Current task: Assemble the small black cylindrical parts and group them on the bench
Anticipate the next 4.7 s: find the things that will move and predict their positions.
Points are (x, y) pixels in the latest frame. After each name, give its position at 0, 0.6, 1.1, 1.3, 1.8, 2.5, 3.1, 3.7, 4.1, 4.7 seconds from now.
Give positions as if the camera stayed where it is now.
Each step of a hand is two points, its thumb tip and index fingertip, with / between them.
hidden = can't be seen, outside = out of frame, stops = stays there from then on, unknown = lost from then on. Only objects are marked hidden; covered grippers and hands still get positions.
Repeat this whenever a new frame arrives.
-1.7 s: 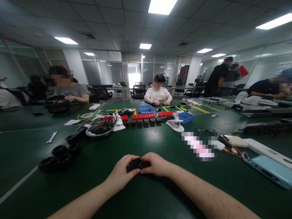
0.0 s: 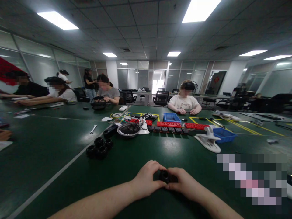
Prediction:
left hand: (166, 186)/(167, 174) (167, 186)/(167, 177) (165, 186)/(165, 172) (167, 184)/(168, 174) (164, 180)/(165, 171) (166, 184)/(166, 176) (166, 184)/(168, 175) (165, 181)/(166, 172) (165, 182)/(163, 174) (165, 185)/(163, 175)
right hand: (166, 188)/(167, 183) (168, 193)/(169, 183) (163, 195)/(166, 176) (169, 193)/(162, 171) (161, 184)/(167, 178) (162, 191)/(167, 180) (167, 191)/(169, 182) (168, 189)/(167, 181) (161, 184)/(168, 179) (163, 188)/(168, 180)

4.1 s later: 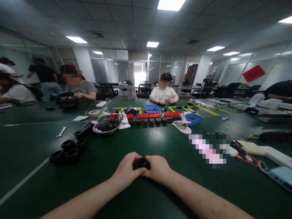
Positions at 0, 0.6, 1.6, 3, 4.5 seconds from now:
right hand: (141, 172)/(147, 166) (142, 175)/(147, 167) (142, 177)/(144, 163) (143, 178)/(143, 164) (142, 173)/(145, 163)

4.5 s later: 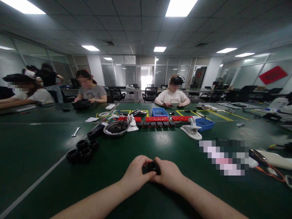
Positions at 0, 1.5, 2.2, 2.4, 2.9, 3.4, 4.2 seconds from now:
black cylindrical threaded part: (151, 167) (152, 169) (151, 170) (149, 169) (151, 171) (140, 168) (63, 175)
black ring nut: (153, 167) (154, 166) (153, 167) (154, 165) (161, 157) (161, 160) (161, 161)
left hand: (153, 173)/(152, 164) (153, 178)/(152, 159) (153, 177)/(153, 168) (153, 177)/(151, 171) (155, 178)/(153, 164) (144, 177)/(143, 166) (68, 177)/(68, 172)
right hand: (151, 177)/(154, 167) (154, 170)/(155, 155) (146, 178)/(150, 156) (149, 173)/(151, 161) (156, 161)/(157, 154) (157, 161)/(158, 157) (157, 162)/(156, 152)

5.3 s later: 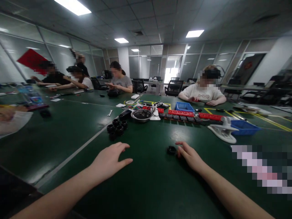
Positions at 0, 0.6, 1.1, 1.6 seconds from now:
black ring nut: (172, 150) (148, 150) (107, 120) (111, 127)
left hand: (132, 159)/(130, 148) (153, 156)/(152, 149) (112, 122)/(109, 116) (114, 128)/(115, 124)

